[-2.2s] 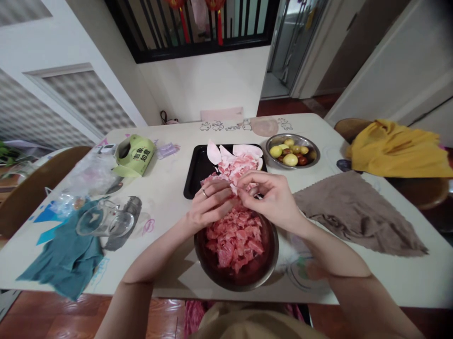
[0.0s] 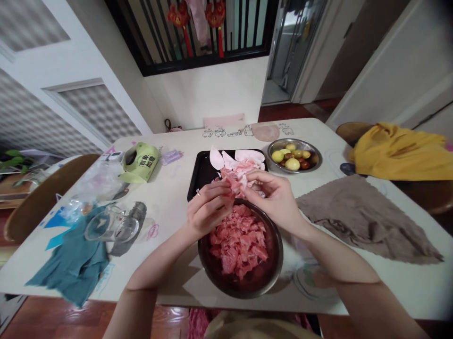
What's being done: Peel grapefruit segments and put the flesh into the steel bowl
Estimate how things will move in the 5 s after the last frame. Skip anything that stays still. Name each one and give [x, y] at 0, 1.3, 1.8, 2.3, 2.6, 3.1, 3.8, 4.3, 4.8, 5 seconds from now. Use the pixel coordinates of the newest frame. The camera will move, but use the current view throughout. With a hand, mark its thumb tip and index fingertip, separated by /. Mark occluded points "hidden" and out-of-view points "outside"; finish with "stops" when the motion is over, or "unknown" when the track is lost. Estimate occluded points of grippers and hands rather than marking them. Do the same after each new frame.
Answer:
pink grapefruit segment: [234, 184] hidden [245, 247] [243, 203] [241, 197] [242, 192] [231, 190] stops

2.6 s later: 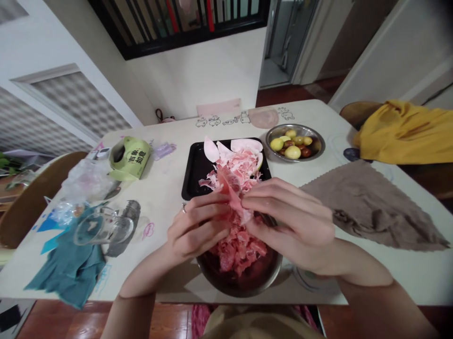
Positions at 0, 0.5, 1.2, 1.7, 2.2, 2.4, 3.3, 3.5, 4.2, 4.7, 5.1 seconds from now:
pink grapefruit segment: [234, 198] [235, 192] [222, 189] [220, 191] [222, 184] [223, 189] [225, 187] [225, 188] stops
left hand: [230, 227]/[227, 229] [232, 218]/[222, 221] [226, 199]/[211, 191] [223, 198]/[216, 186] [223, 192]/[217, 171] [219, 191]/[215, 168] [228, 207]/[221, 172] [228, 208]/[222, 173] [225, 203]/[223, 170] [229, 209]/[221, 178] [230, 205]/[225, 178]
right hand: [246, 216]/[236, 214] [243, 200]/[239, 199] [235, 185]/[235, 178] [238, 188]/[229, 189] [235, 187]/[232, 187] [238, 193]/[227, 184] [234, 193]/[229, 194] [237, 193]/[229, 196] [232, 194]/[226, 198] [236, 194]/[230, 204] [236, 195]/[230, 203]

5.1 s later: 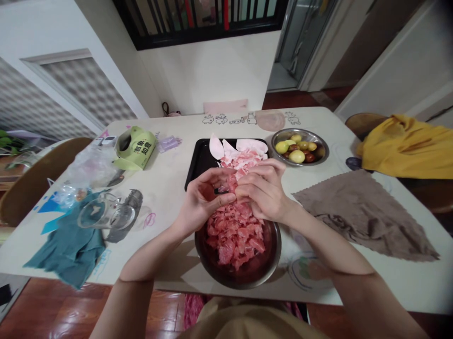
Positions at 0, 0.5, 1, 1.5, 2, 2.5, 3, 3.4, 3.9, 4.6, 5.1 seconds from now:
pink grapefruit segment: [230, 184] [229, 184] [231, 189] [230, 188] [239, 195] [251, 210] [257, 219] [252, 221] [252, 226] [252, 235] [246, 231]
left hand: [237, 199]/[234, 173] [235, 196]/[229, 173] [237, 202]/[233, 178] [231, 198]/[228, 175] [236, 206]/[236, 190] [243, 234]/[240, 214] [245, 236]/[249, 223] [242, 238]/[245, 230] [242, 241]/[247, 230] [247, 249]/[242, 237] [237, 232]/[235, 225]
right hand: [244, 190]/[237, 198] [241, 190]/[238, 193] [240, 199]/[233, 201] [240, 197]/[240, 189] [246, 199]/[248, 200] [254, 229]/[249, 230] [254, 234]/[252, 240] [251, 238]/[245, 226] [251, 243]/[241, 236] [259, 248]/[250, 247] [260, 242]/[252, 241]

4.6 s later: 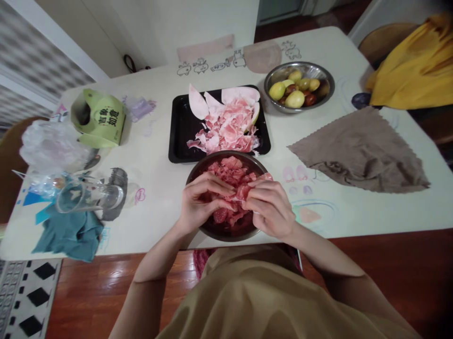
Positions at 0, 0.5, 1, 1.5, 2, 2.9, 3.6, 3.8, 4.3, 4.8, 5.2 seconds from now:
pink grapefruit segment: [242, 193] [236, 191] [229, 191] [228, 192] [228, 192] [231, 191] [232, 193] [230, 188] [228, 187] [223, 190] [225, 193]
left hand: [238, 207]/[232, 197] [227, 193]/[223, 186] [230, 199]/[222, 186] [233, 202]/[224, 190] [232, 200]/[225, 189] [225, 197]/[228, 193] [231, 204]/[224, 197] [229, 200]/[223, 193] [227, 195]/[219, 188] [225, 202]/[217, 186] [230, 206]/[223, 192]
right hand: [250, 205]/[240, 205] [251, 198]/[242, 199] [240, 196]/[228, 179] [236, 194]/[226, 182] [235, 192]/[228, 185] [232, 196]/[231, 191] [239, 190]/[238, 186] [237, 189]/[234, 181] [238, 181]/[228, 172] [234, 197]/[226, 191] [232, 200]/[224, 199]

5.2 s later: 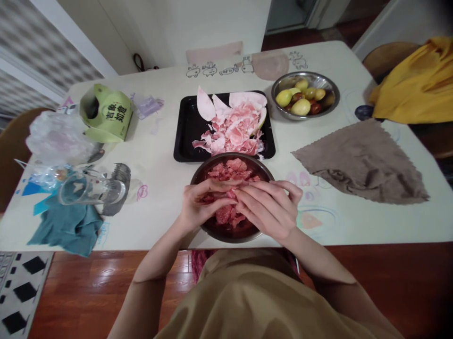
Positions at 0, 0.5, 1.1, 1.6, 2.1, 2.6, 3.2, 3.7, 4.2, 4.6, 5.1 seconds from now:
left hand: [234, 206]/[229, 193] [233, 204]/[232, 194] [231, 201]/[234, 194] [232, 197]/[236, 177] [234, 196]/[238, 190] [234, 203]/[239, 196] [227, 189]/[233, 185] [211, 183]/[227, 181] [211, 178]/[225, 176] [213, 179]/[226, 175] [231, 195]/[238, 173]
right hand: [237, 201]/[231, 199] [241, 191]/[239, 196] [243, 187]/[241, 192] [246, 183]/[244, 189] [239, 190]/[236, 193] [237, 196]/[237, 202] [258, 174]/[253, 173] [255, 131]/[247, 133] [243, 168]/[240, 164] [236, 193]/[235, 183] [243, 185]/[239, 187]

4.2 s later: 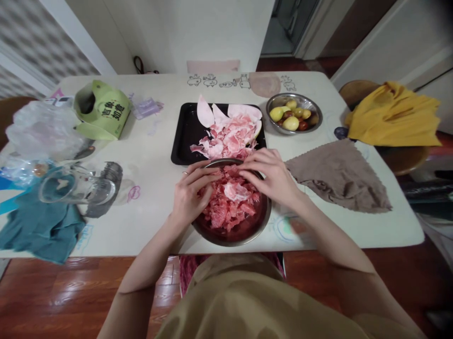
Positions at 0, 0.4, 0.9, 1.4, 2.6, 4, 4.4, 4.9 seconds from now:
pink grapefruit segment: [234, 192] [231, 191] [226, 190] [235, 198] [238, 206] [241, 206] [236, 203] [233, 195]
left hand: [210, 181]/[223, 179] [212, 181]/[225, 178] [228, 198]/[236, 177] [230, 202]/[238, 177] [234, 215]/[237, 206] [232, 216]/[240, 211] [225, 212]/[234, 209] [218, 208]/[230, 206]
right hand: [241, 173]/[238, 169] [232, 197]/[232, 187] [241, 189]/[237, 191] [239, 201]/[235, 199] [243, 213]/[237, 210] [255, 198]/[253, 199] [246, 134]/[254, 142] [238, 145]/[237, 145]

